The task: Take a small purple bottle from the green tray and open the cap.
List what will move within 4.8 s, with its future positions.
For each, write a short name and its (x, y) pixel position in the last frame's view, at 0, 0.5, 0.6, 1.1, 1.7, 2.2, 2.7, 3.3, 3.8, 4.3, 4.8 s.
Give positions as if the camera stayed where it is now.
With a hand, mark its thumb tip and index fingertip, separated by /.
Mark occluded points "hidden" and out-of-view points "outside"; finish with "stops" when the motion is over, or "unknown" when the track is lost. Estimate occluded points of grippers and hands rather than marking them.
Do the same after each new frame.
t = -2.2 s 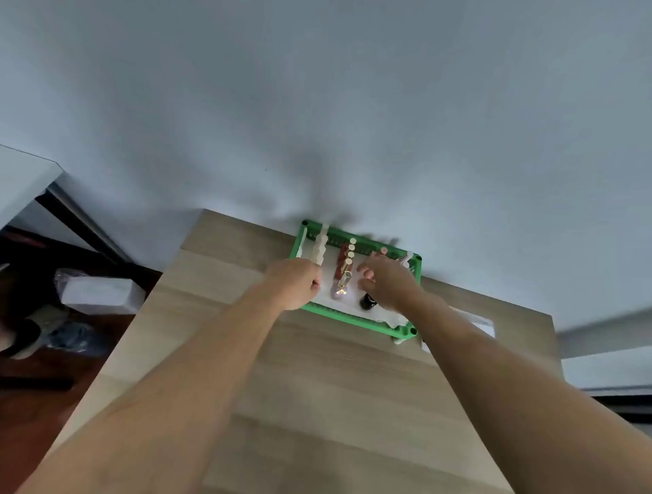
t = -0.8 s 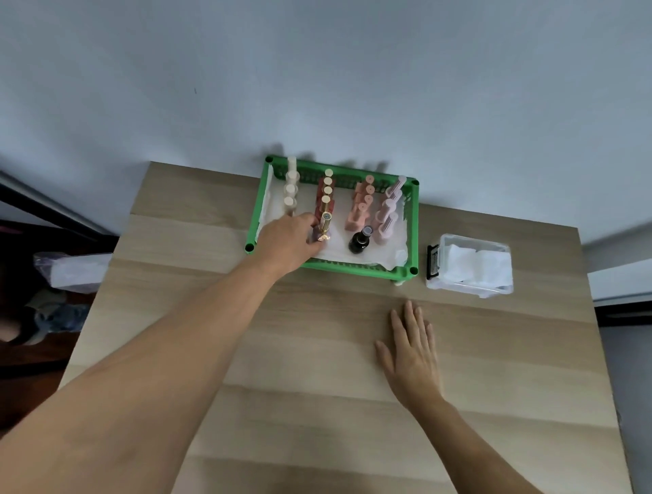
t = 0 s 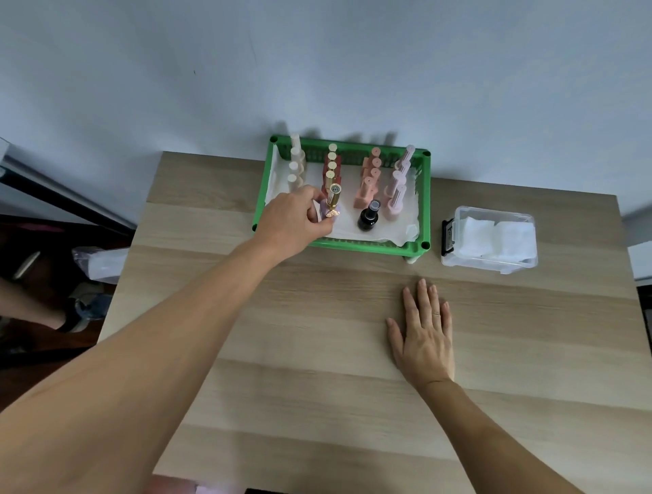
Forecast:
small purple bottle: (325, 211) (341, 291) (344, 300) (353, 311) (354, 309) (354, 307) (345, 307) (347, 308) (352, 318) (349, 327) (345, 324)
gold bottle cap with brush: (334, 196) (345, 280) (349, 290) (358, 304) (361, 301) (363, 300) (359, 301) (368, 302) (376, 313) (374, 326) (371, 318)
left hand: (333, 217)/(325, 204) (344, 299)/(339, 283) (346, 308)/(341, 291) (354, 319)/(350, 301) (335, 315)/(331, 310) (340, 318)/(339, 298) (357, 320)/(349, 302) (351, 322)/(344, 309) (353, 335)/(349, 322) (353, 344)/(350, 335) (351, 346)/(343, 331)
right hand: (395, 319)/(413, 291) (394, 320)/(412, 291) (394, 320)/(412, 291) (394, 322)/(411, 291) (403, 324)/(405, 309) (380, 316)/(380, 304) (354, 308)/(359, 300) (372, 308)/(375, 298) (385, 321)/(386, 312) (378, 322)/(391, 317) (368, 323)/(379, 306)

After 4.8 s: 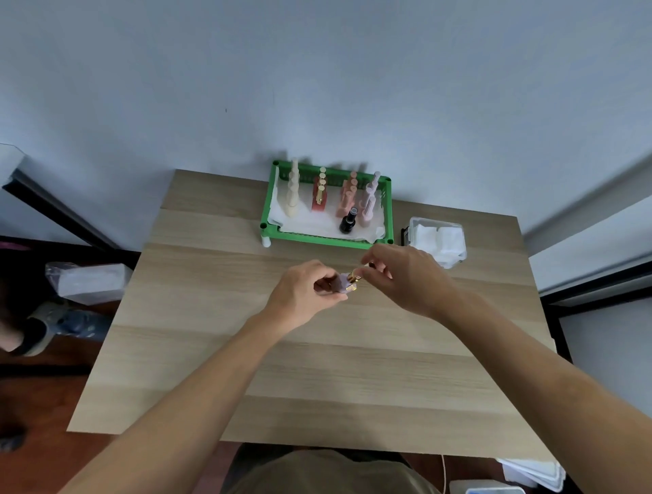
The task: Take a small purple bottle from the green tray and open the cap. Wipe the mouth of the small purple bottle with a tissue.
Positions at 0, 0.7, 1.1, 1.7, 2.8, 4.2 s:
small purple bottle: (339, 283) (346, 288) (347, 286) (350, 283) (341, 291) (342, 301)
gold bottle cap with brush: (359, 274) (367, 282) (370, 276) (375, 274) (382, 290) (376, 304)
right hand: (359, 268)/(364, 262) (371, 269)/(380, 274) (367, 278)/(369, 264) (378, 278)/(376, 271) (383, 300)/(381, 293) (375, 309)/(375, 304)

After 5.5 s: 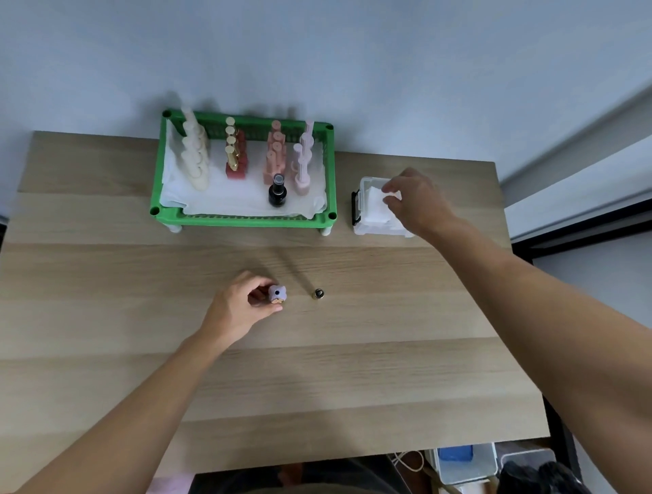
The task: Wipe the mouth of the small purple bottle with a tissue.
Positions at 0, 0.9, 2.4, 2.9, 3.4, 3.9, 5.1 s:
small purple bottle: (276, 294) (276, 293) (276, 292) (268, 292) (245, 302) (227, 324) (220, 332)
small white tissue: hidden hidden hidden (386, 212) (299, 271) (254, 312) (228, 340)
left hand: (279, 311)/(276, 290) (278, 310)/(275, 291) (279, 307)/(275, 291) (271, 309)/(265, 294) (246, 319)/(239, 306) (230, 341)/(225, 330) (224, 350)/(215, 334)
right hand: (388, 197)/(384, 191) (390, 196)/(386, 198) (389, 202)/(389, 199) (391, 212)/(378, 211) (309, 278)/(299, 270) (264, 316)/(263, 311) (234, 355)/(222, 337)

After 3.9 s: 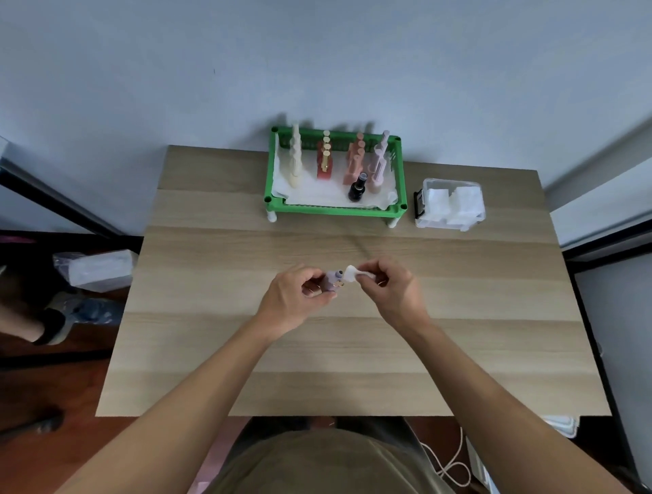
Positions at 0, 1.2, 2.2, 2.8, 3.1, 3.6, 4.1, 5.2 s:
small purple bottle: (331, 281) (332, 283) (332, 286) (334, 281) (335, 281) (341, 285) (337, 277) (350, 289)
small white tissue: (352, 273) (344, 284) (358, 285) (349, 281) (350, 281) (360, 277) (352, 281) (368, 272)
left hand: (333, 296)/(330, 286) (335, 297)/(327, 285) (334, 303)/(332, 289) (338, 297)/(334, 281) (339, 296)/(336, 281) (343, 297)/(343, 279) (339, 292)/(338, 271) (345, 302)/(347, 281)
right hand: (360, 276)/(359, 272) (348, 296)/(340, 281) (377, 295)/(369, 283) (355, 292)/(349, 278) (353, 288)/(350, 279) (366, 281)/(365, 284) (356, 280)/(354, 274) (373, 272)/(371, 268)

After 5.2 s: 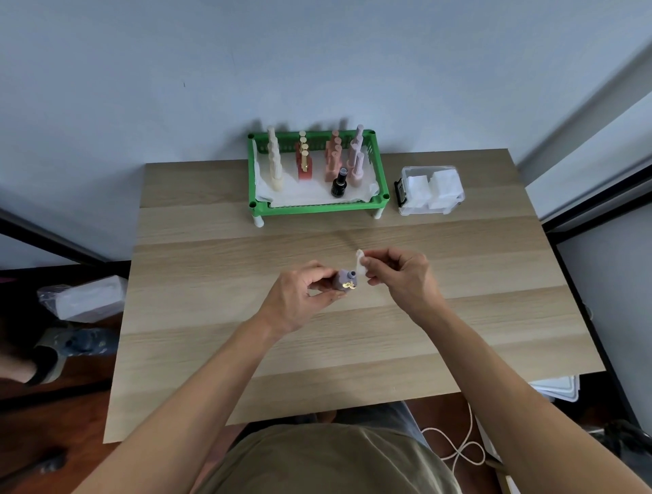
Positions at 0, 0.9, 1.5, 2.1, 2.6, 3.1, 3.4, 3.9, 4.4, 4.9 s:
small white tissue: (360, 262) (369, 270) (346, 285) (344, 274) (344, 277) (356, 280) (377, 279) (362, 266) (358, 273) (367, 261)
right hand: (364, 260)/(362, 257) (375, 270)/(370, 263) (352, 284)/(352, 282) (347, 264)/(351, 265) (351, 275)/(350, 273) (350, 271)/(349, 274) (370, 276)/(372, 274) (368, 261)/(367, 258) (360, 272)/(357, 267) (371, 262)/(367, 257)

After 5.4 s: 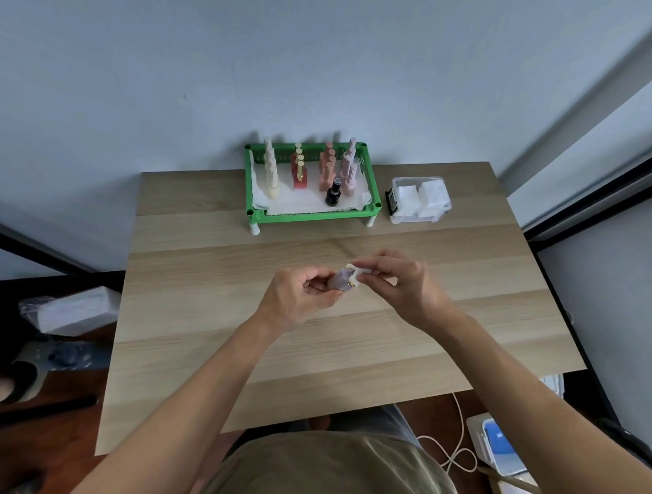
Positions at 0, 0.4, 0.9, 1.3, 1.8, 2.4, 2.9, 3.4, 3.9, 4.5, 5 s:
small purple bottle: (342, 280) (344, 284) (348, 282) (345, 272) (347, 270) (350, 272) (347, 267) (347, 266) (347, 264) (341, 253) (333, 262)
small white tissue: (358, 272) (360, 277) (366, 274) (389, 252) (361, 261) (366, 266) (369, 260) (362, 267) (363, 257) (387, 251) (380, 261)
left hand: (342, 296)/(339, 275) (341, 298)/(341, 280) (343, 287)/(341, 272) (342, 287)/(338, 266) (351, 286)/(343, 267) (351, 291)/(347, 271) (348, 286)/(347, 263) (351, 280)/(346, 262) (346, 279)/(336, 264) (344, 271)/(334, 253) (336, 278)/(334, 258)
right hand: (361, 275)/(354, 261) (363, 276)/(353, 266) (363, 274)/(374, 281) (392, 252)/(386, 255) (364, 263)/(361, 260) (369, 269)/(367, 267) (372, 263)/(368, 255) (366, 265)/(363, 268) (364, 259)/(370, 266) (393, 256)/(392, 253) (390, 269)/(386, 261)

